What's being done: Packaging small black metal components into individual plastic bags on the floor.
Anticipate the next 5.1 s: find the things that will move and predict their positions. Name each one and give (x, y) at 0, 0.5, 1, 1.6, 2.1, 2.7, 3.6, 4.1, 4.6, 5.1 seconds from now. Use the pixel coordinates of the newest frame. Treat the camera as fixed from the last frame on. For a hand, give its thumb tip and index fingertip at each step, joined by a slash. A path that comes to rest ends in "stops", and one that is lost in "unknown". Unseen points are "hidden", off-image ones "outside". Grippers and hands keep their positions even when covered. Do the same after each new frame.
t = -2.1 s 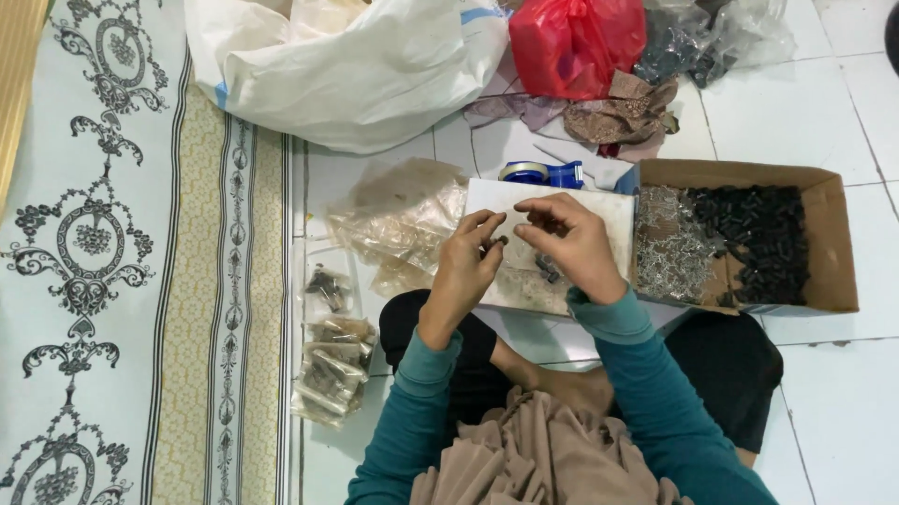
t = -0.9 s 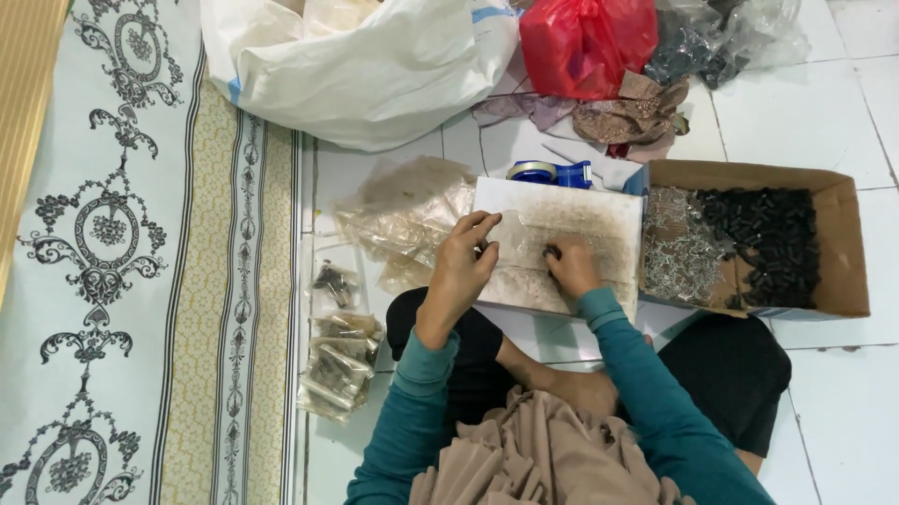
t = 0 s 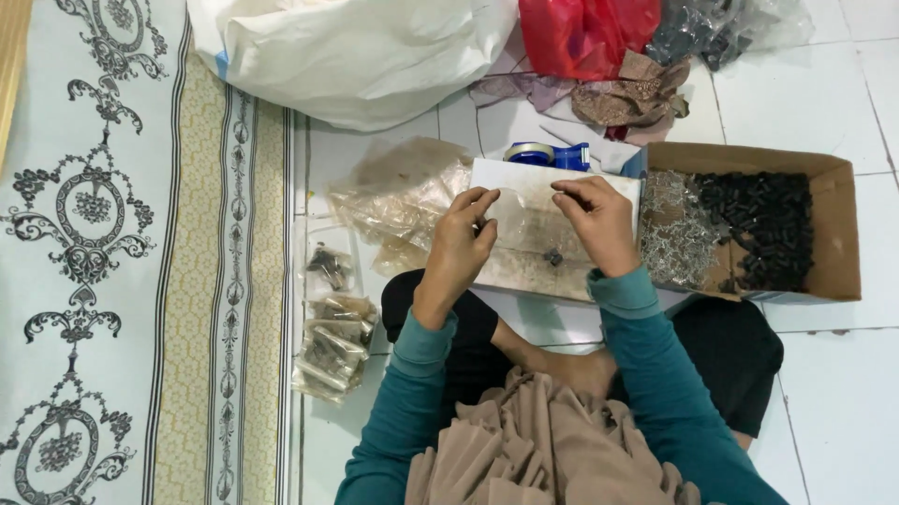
small clear plastic bag: (504, 217) (508, 216) (515, 219) (498, 233) (495, 244) (515, 200) (515, 245) (521, 229) (525, 232) (521, 253)
bunch of small black components: (553, 258) (555, 238) (557, 218) hidden hidden hidden hidden hidden hidden hidden
left hand: (490, 222)/(497, 190) (495, 222)/(501, 188) (496, 226)/(509, 188) (478, 222)/(497, 183) (432, 212)/(434, 194) (450, 241)/(447, 220) (489, 277)/(516, 254) (501, 242)/(514, 231) (500, 241)/(520, 227) (500, 299)/(518, 278)
right hand: (557, 197)/(556, 185) (549, 262)/(542, 255) (551, 226)/(557, 215) (506, 237)/(500, 180) (510, 229)/(512, 222) (538, 169)/(539, 164) (545, 303)/(527, 280) (551, 242)/(545, 235) (558, 236)/(548, 227) (537, 297)/(530, 269)

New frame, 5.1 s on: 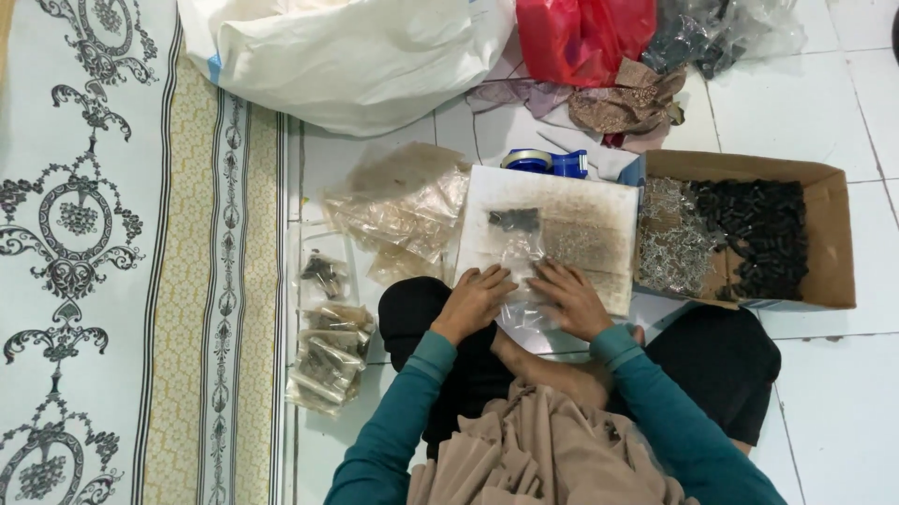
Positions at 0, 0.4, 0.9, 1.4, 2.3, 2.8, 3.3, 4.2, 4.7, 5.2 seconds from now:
small clear plastic bag: (518, 262) (516, 261) (518, 251) (515, 248) (519, 249) (517, 239) stops
left hand: (497, 309)/(516, 287) (506, 309)/(516, 297) (501, 258)/(502, 267) (501, 254)/(499, 265) (498, 251)/(498, 269) (507, 267)/(514, 247) (507, 256)/(508, 237) (530, 264)/(537, 234) (516, 280)/(518, 274) (493, 260)/(492, 252)
right hand: (535, 307)/(528, 279) (545, 304)/(527, 287) (537, 263)/(544, 268) (520, 245)/(526, 234) (537, 228)/(539, 221) (519, 280)/(511, 262) (534, 254)/(545, 240) (550, 318)/(543, 311) (542, 286)/(531, 283) (530, 247)/(534, 245)

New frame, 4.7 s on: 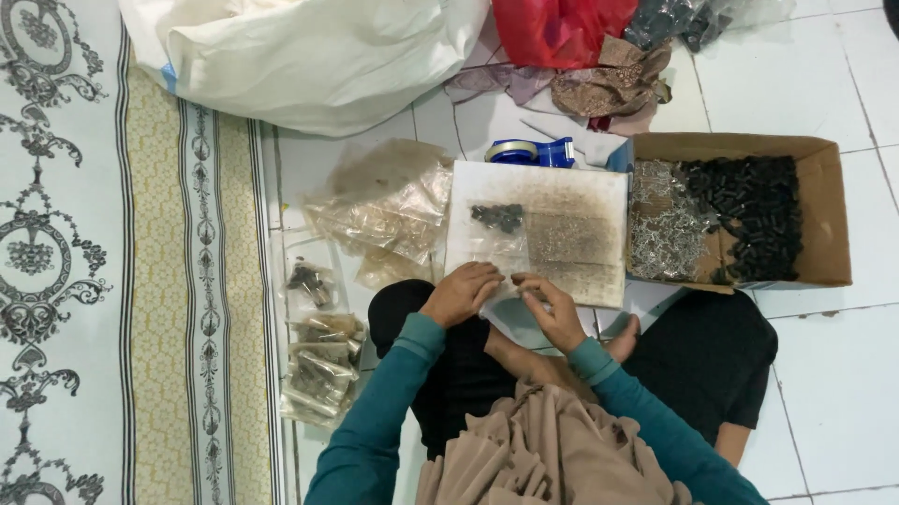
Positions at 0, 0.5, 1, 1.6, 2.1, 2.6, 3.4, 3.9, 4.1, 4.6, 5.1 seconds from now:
left hand: (498, 285)/(501, 277) (475, 264)/(473, 255) (506, 288)/(500, 259) (490, 285)/(496, 277) (477, 277)/(481, 269) (486, 287)/(490, 274) (481, 275)/(474, 279) (482, 274)/(489, 270) (484, 279)/(491, 271) (489, 268)/(485, 265) (483, 258)/(488, 254)
right hand: (525, 291)/(514, 287) (512, 247)/(517, 244) (519, 258)/(515, 255) (515, 281)/(514, 273) (525, 272)/(527, 261) (514, 284)/(516, 267) (520, 268)/(527, 268) (524, 269)/(522, 264) (518, 279)/(521, 265) (525, 261)/(532, 262) (524, 254)/(527, 247)

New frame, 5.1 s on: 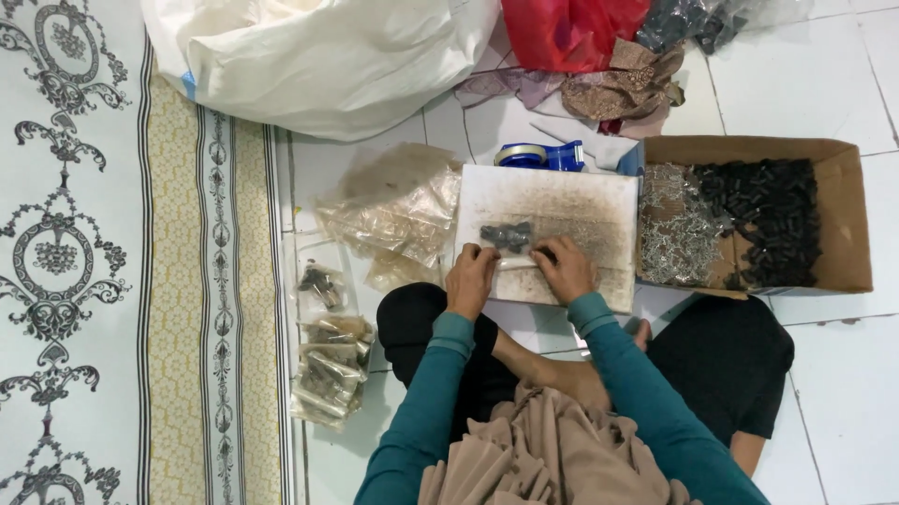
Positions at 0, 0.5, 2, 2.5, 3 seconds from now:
right hand: (532, 255)/(536, 248) (554, 213)/(556, 209) (591, 148)/(594, 152) (597, 164)/(605, 163) (589, 168)/(587, 162)

